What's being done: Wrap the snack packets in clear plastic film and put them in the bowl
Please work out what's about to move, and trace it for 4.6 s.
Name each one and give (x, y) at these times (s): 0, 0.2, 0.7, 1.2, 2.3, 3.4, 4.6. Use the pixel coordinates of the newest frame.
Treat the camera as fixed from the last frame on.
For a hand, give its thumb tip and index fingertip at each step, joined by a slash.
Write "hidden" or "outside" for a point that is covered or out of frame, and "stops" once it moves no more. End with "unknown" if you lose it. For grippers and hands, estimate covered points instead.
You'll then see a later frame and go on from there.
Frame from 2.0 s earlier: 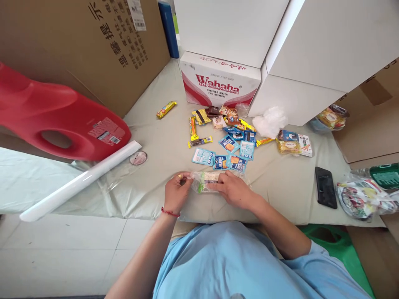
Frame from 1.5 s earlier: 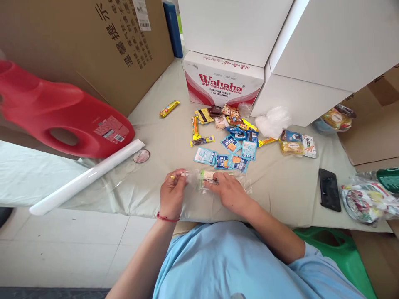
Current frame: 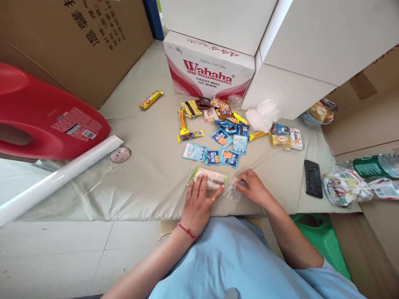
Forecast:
green and cream snack packet in clear film: (209, 178) (209, 178) (198, 174) (198, 177) (290, 155) stops
clear plastic film sheet: hidden hidden hidden hidden hidden (232, 151) (220, 159)
left hand: (206, 198)/(224, 186) (206, 198)/(224, 186) (205, 201)/(216, 187) (189, 203)/(194, 195) (182, 192)/(187, 191) (214, 165)/(208, 155) (211, 153)/(211, 155)
right hand: (235, 183)/(237, 184) (238, 188)/(239, 188) (206, 170)/(205, 172) (203, 191)/(198, 175) (292, 151)/(295, 150) (229, 156)/(229, 155) (229, 156)/(228, 153)

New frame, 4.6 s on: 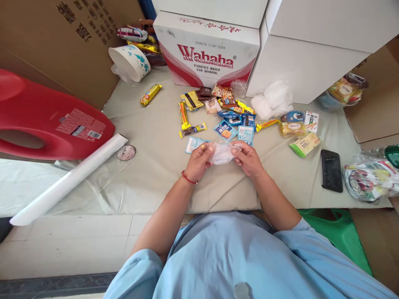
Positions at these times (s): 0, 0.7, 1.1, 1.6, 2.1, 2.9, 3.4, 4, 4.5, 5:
clear plastic film sheet: (223, 154) (227, 149) (218, 153) (210, 150) (204, 148) (215, 153) (215, 157) (203, 151) (203, 151) (223, 175)
left hand: (212, 147)/(214, 150) (218, 152)/(217, 151) (198, 139)/(197, 146) (198, 140)/(197, 146) (192, 137)/(193, 144) (185, 134)/(190, 141) (188, 134)/(192, 140) (187, 134)/(192, 140) (179, 135)/(186, 134) (205, 156)/(202, 162)
right hand: (232, 150)/(231, 147) (236, 149)/(236, 150) (240, 147)/(241, 150) (217, 152)/(221, 140) (220, 150)/(224, 154) (266, 162)/(271, 165) (247, 164)/(251, 155) (224, 158)/(223, 152) (225, 150)/(223, 151) (244, 148)/(248, 150)

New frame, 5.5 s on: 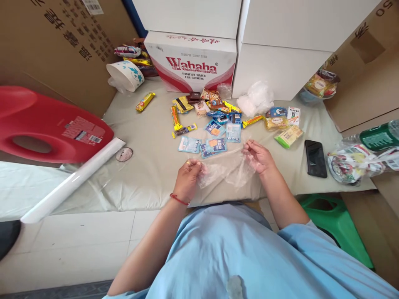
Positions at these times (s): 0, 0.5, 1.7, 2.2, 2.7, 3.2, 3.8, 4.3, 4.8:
clear plastic film sheet: (224, 172) (216, 172) (199, 176) (206, 174) stops
small pink snack packet: (201, 108) (201, 108) (201, 108) (201, 108) (201, 108) (203, 104) (214, 151) (207, 173) (208, 171)
left hand: (206, 162)/(200, 166) (195, 157)/(197, 166) (187, 204)/(177, 194) (201, 174)/(202, 162) (199, 178)/(199, 163) (199, 178)/(199, 163) (200, 176)/(196, 160) stops
right hand: (246, 142)/(248, 144) (237, 174)/(229, 174) (223, 176)/(217, 165) (229, 174)/(224, 163) (220, 118)/(220, 118) (202, 107)/(206, 104) (218, 156)/(212, 145) (212, 178)/(207, 168) (214, 179)/(208, 167)

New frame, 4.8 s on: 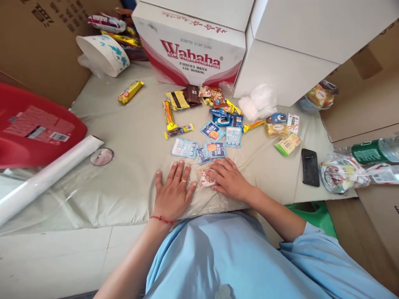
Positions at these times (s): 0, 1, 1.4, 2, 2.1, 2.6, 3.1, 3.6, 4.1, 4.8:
clear plastic film sheet: (211, 191) (211, 191) (211, 191) (211, 191) (211, 191) (211, 191) (211, 191) (215, 193) (222, 178) (220, 175)
blue snack packet: (213, 132) (213, 132) (221, 119) (205, 179) (204, 179) (206, 178) (209, 177) stops
left hand: (194, 183)/(191, 165) (194, 183)/(192, 165) (195, 183)/(192, 166) (194, 183)/(193, 165) (194, 183)/(193, 165) (193, 183)/(192, 165) (179, 218)/(196, 199) (168, 180)/(173, 167) (196, 205)/(223, 204) (181, 179)/(180, 186)
right hand: (213, 187)/(206, 174) (218, 131)/(220, 130) (221, 121)/(224, 123) (204, 194)/(199, 174) (208, 189)/(200, 173) (212, 186)/(200, 172) (240, 211)/(238, 195) (236, 175)/(236, 178) (226, 169)/(230, 171) (232, 166)/(238, 170)

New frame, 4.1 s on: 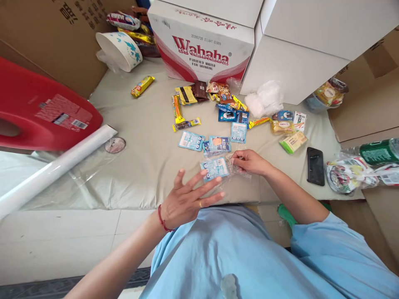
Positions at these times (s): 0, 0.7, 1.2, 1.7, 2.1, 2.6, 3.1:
clear plastic film sheet: (226, 169) (224, 167) (227, 168) (213, 171) (223, 165) (224, 168) (206, 164)
blue snack packet: (214, 169) (214, 169) (214, 169) (211, 169) (209, 164) (213, 165) (206, 164)
left hand: (200, 194)/(226, 193) (187, 169)/(185, 177) (193, 165)/(181, 150) (191, 161)/(191, 161) (198, 162)/(198, 162) (212, 185)/(218, 165) (212, 182)/(219, 174)
right hand: (230, 162)/(234, 164) (236, 160)/(242, 165) (217, 150)/(209, 146) (207, 165)/(202, 165) (214, 179)/(201, 173) (231, 167)/(232, 160) (212, 160)/(209, 160)

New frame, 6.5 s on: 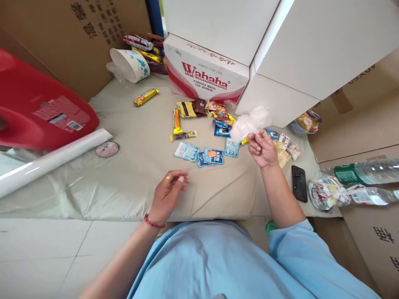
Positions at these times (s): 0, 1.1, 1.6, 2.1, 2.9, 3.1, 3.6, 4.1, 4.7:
clear plastic film sheet: (244, 127) (215, 152) (217, 149) (198, 151) (194, 166) (192, 175) (204, 182) (196, 192) (207, 192)
left hand: (184, 177)/(187, 175) (206, 165)/(197, 159) (203, 154)/(196, 149) (179, 152)/(172, 151) (180, 166)/(174, 173) (165, 178)/(159, 186) (187, 184)/(175, 167) (151, 170)/(146, 167) (190, 200)/(195, 184)
right hand: (254, 136)/(258, 136) (239, 150)/(239, 150) (238, 153)/(239, 153) (232, 158)/(234, 158) (213, 163)/(213, 155) (226, 151)/(224, 157) (217, 156)/(217, 165) (234, 171)/(230, 183) (239, 174)/(238, 164)

